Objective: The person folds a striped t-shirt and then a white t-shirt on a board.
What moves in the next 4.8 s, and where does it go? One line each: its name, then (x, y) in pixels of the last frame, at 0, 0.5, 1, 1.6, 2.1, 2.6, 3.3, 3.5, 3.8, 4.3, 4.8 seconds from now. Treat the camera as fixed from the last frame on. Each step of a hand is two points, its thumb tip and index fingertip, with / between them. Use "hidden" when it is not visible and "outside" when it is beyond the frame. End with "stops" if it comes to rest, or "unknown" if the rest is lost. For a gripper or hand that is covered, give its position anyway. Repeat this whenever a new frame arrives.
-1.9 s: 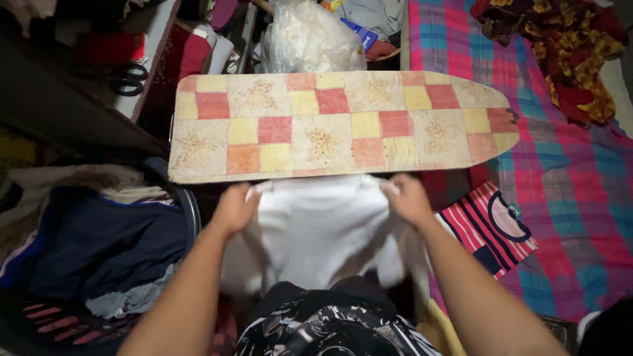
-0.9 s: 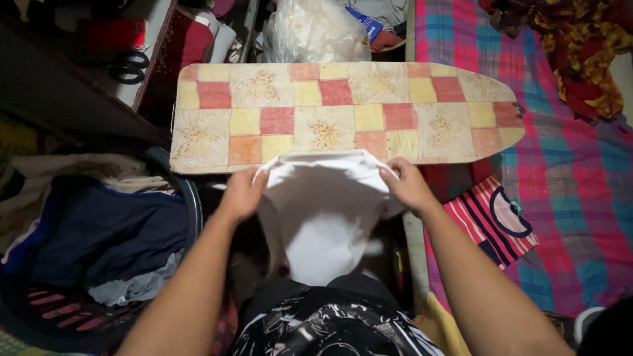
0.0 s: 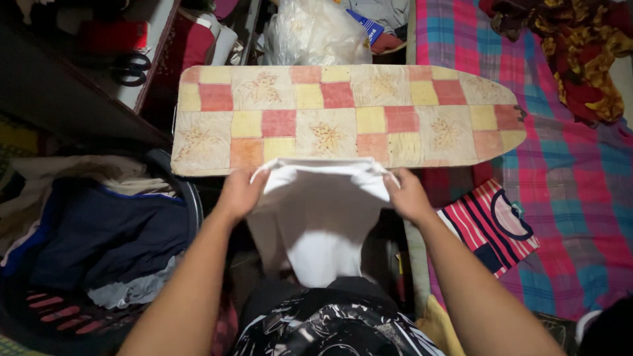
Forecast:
white t-shirt: (319, 216) (321, 264) (321, 215) (350, 230) (301, 235) (337, 234) (337, 228) (307, 233) (345, 236) (299, 240) (325, 204)
left hand: (264, 177)/(260, 183) (261, 263)/(256, 266) (269, 219)/(266, 218) (300, 215)/(299, 216) (259, 198)/(257, 199) (284, 225)/(279, 229) (280, 229)/(273, 234) (253, 205)/(249, 209) (282, 232)/(277, 236) (245, 214)/(240, 219) (265, 185)/(261, 192)
right hand: (387, 181)/(388, 179) (380, 262)/(383, 263) (377, 218)/(381, 217) (400, 197)/(401, 196) (359, 251)/(361, 253) (392, 204)/(393, 207) (399, 203)/(400, 205) (371, 238)/(373, 243) (396, 209)/(397, 210) (366, 232)/(369, 231) (389, 194)/(396, 192)

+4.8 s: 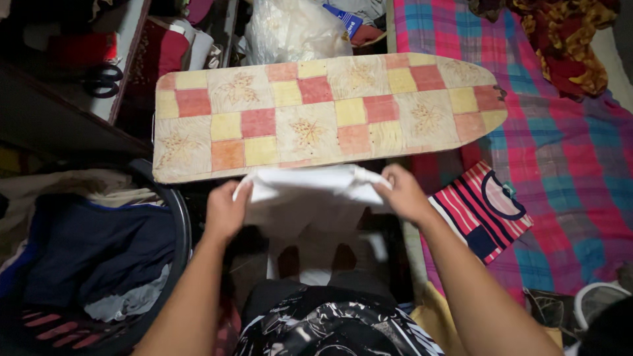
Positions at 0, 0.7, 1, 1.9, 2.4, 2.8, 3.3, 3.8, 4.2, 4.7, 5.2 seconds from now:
white t-shirt: (312, 203) (314, 211) (317, 217) (314, 239) (315, 210) (307, 240) (314, 205) (322, 248) (311, 211) (326, 258) (337, 205)
left hand: (249, 188)/(247, 195) (253, 160)/(246, 169) (262, 237)/(251, 248) (266, 258)/(255, 262) (258, 178)/(251, 179) (267, 279)/(256, 276) (255, 168)/(249, 168) (265, 255)/(261, 258) (266, 180)/(260, 177) (280, 244)/(282, 245) (297, 238)/(296, 239)
right hand: (376, 188)/(383, 185) (378, 166)/(379, 163) (373, 232)/(379, 228) (375, 254)/(385, 257) (371, 171)/(376, 177) (381, 270)/(386, 270) (376, 163)/(379, 170) (381, 253)/(381, 249) (375, 179)/(375, 178) (382, 263)/(383, 267) (392, 161)/(388, 158)

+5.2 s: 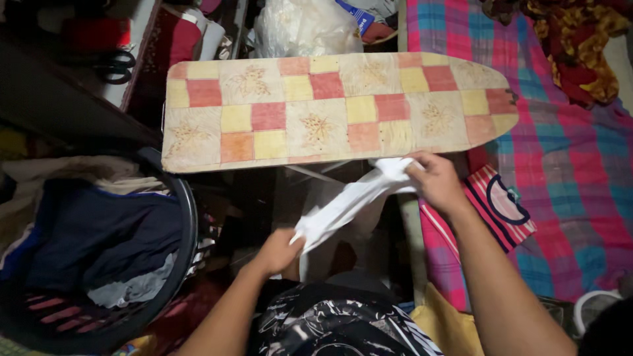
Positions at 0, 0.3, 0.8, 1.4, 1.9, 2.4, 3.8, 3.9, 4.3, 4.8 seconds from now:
white t-shirt: (346, 210) (312, 214) (357, 204) (351, 216) (314, 220) (357, 232) (329, 245) (324, 223) (318, 241) (322, 213)
left hand: (303, 239)/(301, 240) (259, 192)/(256, 190) (309, 219)/(305, 215) (294, 192)/(291, 188) (260, 181)/(256, 180) (299, 231)/(293, 235) (265, 208)/(257, 206) (262, 173)/(256, 169) (268, 270)/(257, 268) (269, 166)/(261, 166)
right hand: (405, 170)/(401, 166) (363, 222)/(363, 221) (408, 157)/(406, 153) (404, 192)/(405, 188) (378, 224)/(377, 224) (423, 207)/(423, 207) (390, 214)/(393, 212) (393, 183)/(394, 182) (386, 268)/(391, 273) (386, 177)/(389, 178)

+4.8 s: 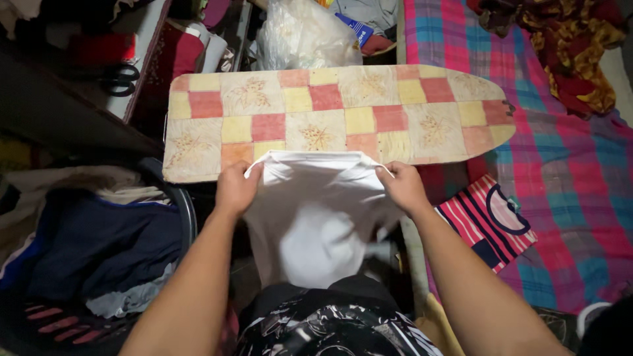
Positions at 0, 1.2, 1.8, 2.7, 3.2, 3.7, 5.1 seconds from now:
white t-shirt: (316, 216) (310, 241) (326, 208) (342, 208) (321, 212) (323, 247) (324, 229)
left hand: (261, 171)/(253, 172) (260, 275)/(253, 275) (312, 174)/(313, 171) (293, 193)/(294, 189) (259, 182)/(259, 180) (266, 273)/(257, 273) (282, 199)/(278, 207)
right hand: (379, 177)/(381, 177) (377, 263)/(381, 268) (373, 182)/(373, 184) (399, 162)/(396, 156) (385, 198)/(384, 199) (383, 254)/(387, 253) (388, 206)/(390, 207)

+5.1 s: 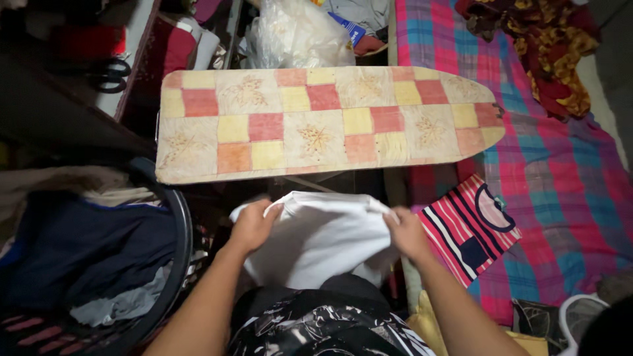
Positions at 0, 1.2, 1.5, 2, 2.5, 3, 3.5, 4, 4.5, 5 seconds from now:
white t-shirt: (321, 237) (362, 234) (361, 235) (395, 218) (464, 166) (525, 120) (526, 69) (452, 106) (445, 111) (446, 106)
left hand: (280, 208)/(275, 215) (302, 201)/(300, 198) (313, 189)/(309, 185) (351, 159)/(339, 166) (467, 111)/(449, 121) (564, 27)/(555, 33) outside (406, 68)/(403, 69) (386, 80)/(386, 84) (388, 66)/(391, 67)
right hand: (385, 216)/(387, 216) (434, 220)/(428, 219) (439, 235)/(431, 234) (440, 243)/(429, 241) (476, 203)/(464, 198) (562, 140)/(564, 142) (546, 121)/(552, 121) (444, 149)/(449, 145) (435, 149)/(440, 145) (431, 144)/(435, 140)

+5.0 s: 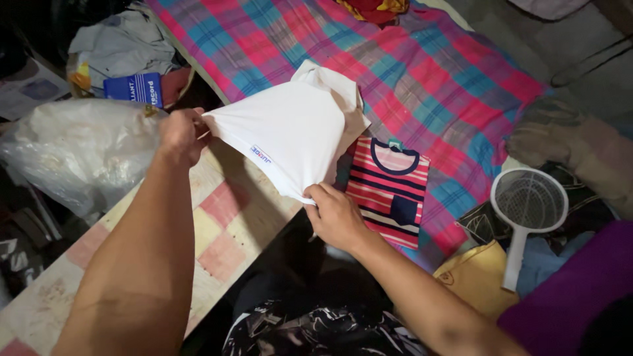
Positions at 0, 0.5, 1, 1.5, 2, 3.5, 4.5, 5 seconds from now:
white t-shirt: (292, 127) (288, 137) (284, 157) (278, 169) (269, 177) (239, 218) (232, 245) (232, 245)
left hand: (199, 115)/(204, 110) (192, 127)/(187, 119) (176, 169)/(173, 162) (153, 211)/(150, 203) (123, 237)/(119, 228) (47, 332)/(44, 319) outside (385, 279)/(388, 261)
right hand: (307, 204)/(308, 195) (298, 225)/(299, 216) (284, 271)/(285, 261) (263, 307)/(264, 297) (227, 340)/(229, 326) outside (262, 325)/(237, 309) (282, 305)/(257, 290)

